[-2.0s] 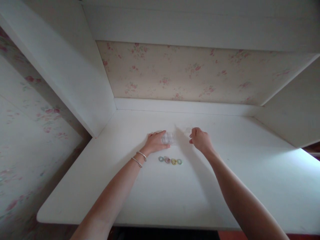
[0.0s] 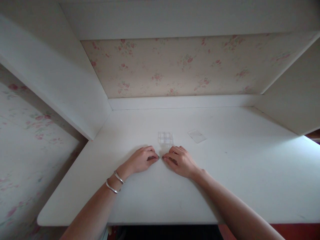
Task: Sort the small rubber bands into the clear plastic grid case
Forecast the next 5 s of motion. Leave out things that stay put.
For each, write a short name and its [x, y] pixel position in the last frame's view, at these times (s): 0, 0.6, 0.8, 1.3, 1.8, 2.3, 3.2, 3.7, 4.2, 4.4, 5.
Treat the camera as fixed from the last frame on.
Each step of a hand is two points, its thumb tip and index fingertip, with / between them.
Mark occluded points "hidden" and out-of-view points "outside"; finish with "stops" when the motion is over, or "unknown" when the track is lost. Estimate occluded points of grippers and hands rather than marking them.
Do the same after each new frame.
blue rubber band: hidden hidden hidden hidden [157, 158] [157, 158] [157, 158] [157, 158] [157, 158] [157, 158] [154, 146]
left hand: [158, 159]/[159, 161] [160, 137]/[160, 138] [163, 132]/[163, 133] [161, 138]/[163, 137] [162, 142]/[164, 142] [162, 144]/[164, 143] [161, 148]/[164, 148] [155, 161]/[157, 160] [156, 160]/[157, 161] [157, 158]/[156, 160] [154, 144]/[152, 148]
right hand: [167, 159]/[164, 159] [162, 160]/[160, 159] [160, 161]/[160, 161] [161, 160]/[159, 161] [173, 147]/[169, 146] [170, 138]/[167, 138] [175, 139]/[172, 139] [174, 142]/[171, 141] [174, 142]/[171, 140] [174, 142]/[171, 141] [158, 161]/[160, 163]

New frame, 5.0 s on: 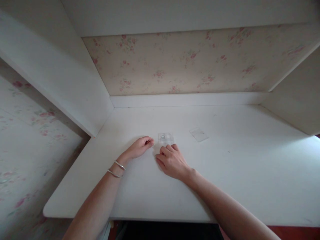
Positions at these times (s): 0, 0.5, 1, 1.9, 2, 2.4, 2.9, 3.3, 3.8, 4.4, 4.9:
left hand: [155, 142]/[153, 145] [163, 130]/[163, 133] [161, 139]/[162, 140] [165, 159]/[166, 158] [165, 159]/[167, 158] [166, 157]/[167, 158] [164, 151]/[164, 152] [163, 145]/[161, 147] [170, 131]/[169, 132] [165, 142]/[164, 143] [163, 147]/[164, 149]
right hand: [158, 159]/[160, 161] [159, 158]/[159, 160] [173, 141]/[171, 141] [172, 135]/[170, 136] [175, 137]/[173, 138] [172, 143]/[170, 144] [170, 148]/[169, 149] [167, 158]/[165, 158] stops

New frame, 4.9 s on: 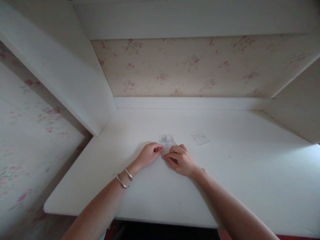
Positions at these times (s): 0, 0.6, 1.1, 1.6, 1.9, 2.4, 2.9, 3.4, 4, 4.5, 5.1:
pink rubber band: [163, 157] [171, 141] [171, 139] hidden hidden hidden hidden hidden hidden hidden hidden
left hand: [164, 149]/[165, 151] [166, 158]/[166, 158] [166, 161]/[167, 159] [166, 159]/[166, 159] [166, 156]/[166, 156] [164, 140]/[163, 140] [171, 135]/[173, 136] [163, 148]/[165, 148] [163, 150]/[164, 150] [165, 161]/[166, 159] [164, 159]/[165, 159]
right hand: [168, 158]/[165, 160] [176, 142]/[172, 142] [175, 139]/[172, 139] [177, 139]/[175, 140] [177, 140]/[174, 141] [172, 151]/[170, 153] [169, 159]/[167, 161] [168, 159]/[165, 161] [169, 152]/[167, 154] [176, 139]/[173, 139] [177, 138]/[174, 139]

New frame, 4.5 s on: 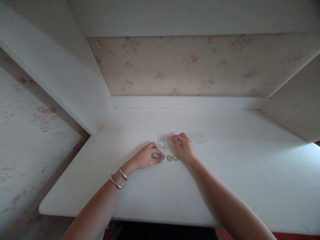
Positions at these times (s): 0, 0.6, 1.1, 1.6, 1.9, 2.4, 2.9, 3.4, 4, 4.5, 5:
left hand: [162, 161]/[164, 158] [162, 158]/[162, 159] [159, 148]/[158, 149] [164, 138]/[163, 139] [170, 135]/[170, 136] [160, 149]/[161, 150] [161, 159]/[162, 159] [159, 152]/[159, 153] [171, 135]/[172, 135] [168, 137]/[168, 137] [167, 154]/[168, 156]
right hand: [173, 138]/[171, 138] [175, 137]/[172, 139] [168, 150]/[167, 150] [164, 158]/[163, 160] [166, 155]/[165, 157] [174, 138]/[172, 138] [177, 137]/[175, 138] [171, 147]/[169, 148] [163, 158]/[164, 160] [162, 159]/[163, 161] [173, 138]/[171, 138]

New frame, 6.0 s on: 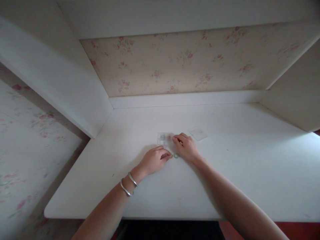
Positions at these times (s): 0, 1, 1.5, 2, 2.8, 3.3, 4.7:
left hand: [170, 156]/[171, 157] [161, 144]/[163, 144] [160, 144]/[162, 145] [170, 157]/[171, 156] [170, 158]/[171, 159] [168, 152]/[169, 153] [160, 143]/[162, 142]
right hand: [174, 139]/[172, 140] [171, 157]/[172, 159] [171, 157]/[171, 159] [168, 143]/[166, 144] [174, 140]/[171, 140] [175, 145]/[174, 147] [171, 148]/[170, 150]

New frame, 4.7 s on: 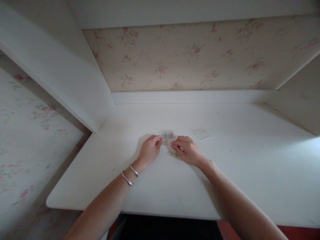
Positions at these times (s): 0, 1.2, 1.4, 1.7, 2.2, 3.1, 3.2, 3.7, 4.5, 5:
yellow rubber band: [170, 153] [166, 141] hidden hidden hidden hidden hidden hidden hidden hidden
green rubber band: hidden hidden hidden hidden hidden hidden hidden [176, 155] [174, 146] [173, 142]
left hand: [162, 140]/[164, 139] [165, 142]/[166, 143] [165, 141]/[165, 142] [163, 140]/[164, 141] [172, 151]/[173, 151] [176, 156]/[175, 157] [176, 156]/[175, 157] [172, 147]/[172, 147] [162, 136]/[162, 134] [165, 139]/[164, 134]
right hand: [173, 146]/[172, 148] [181, 146]/[179, 148] [181, 154]/[178, 154] [180, 155]/[182, 160] [180, 146]/[178, 149] [178, 138]/[175, 139] [179, 138]/[176, 139] [180, 147]/[178, 150] [178, 154]/[178, 159] [176, 141]/[174, 142]

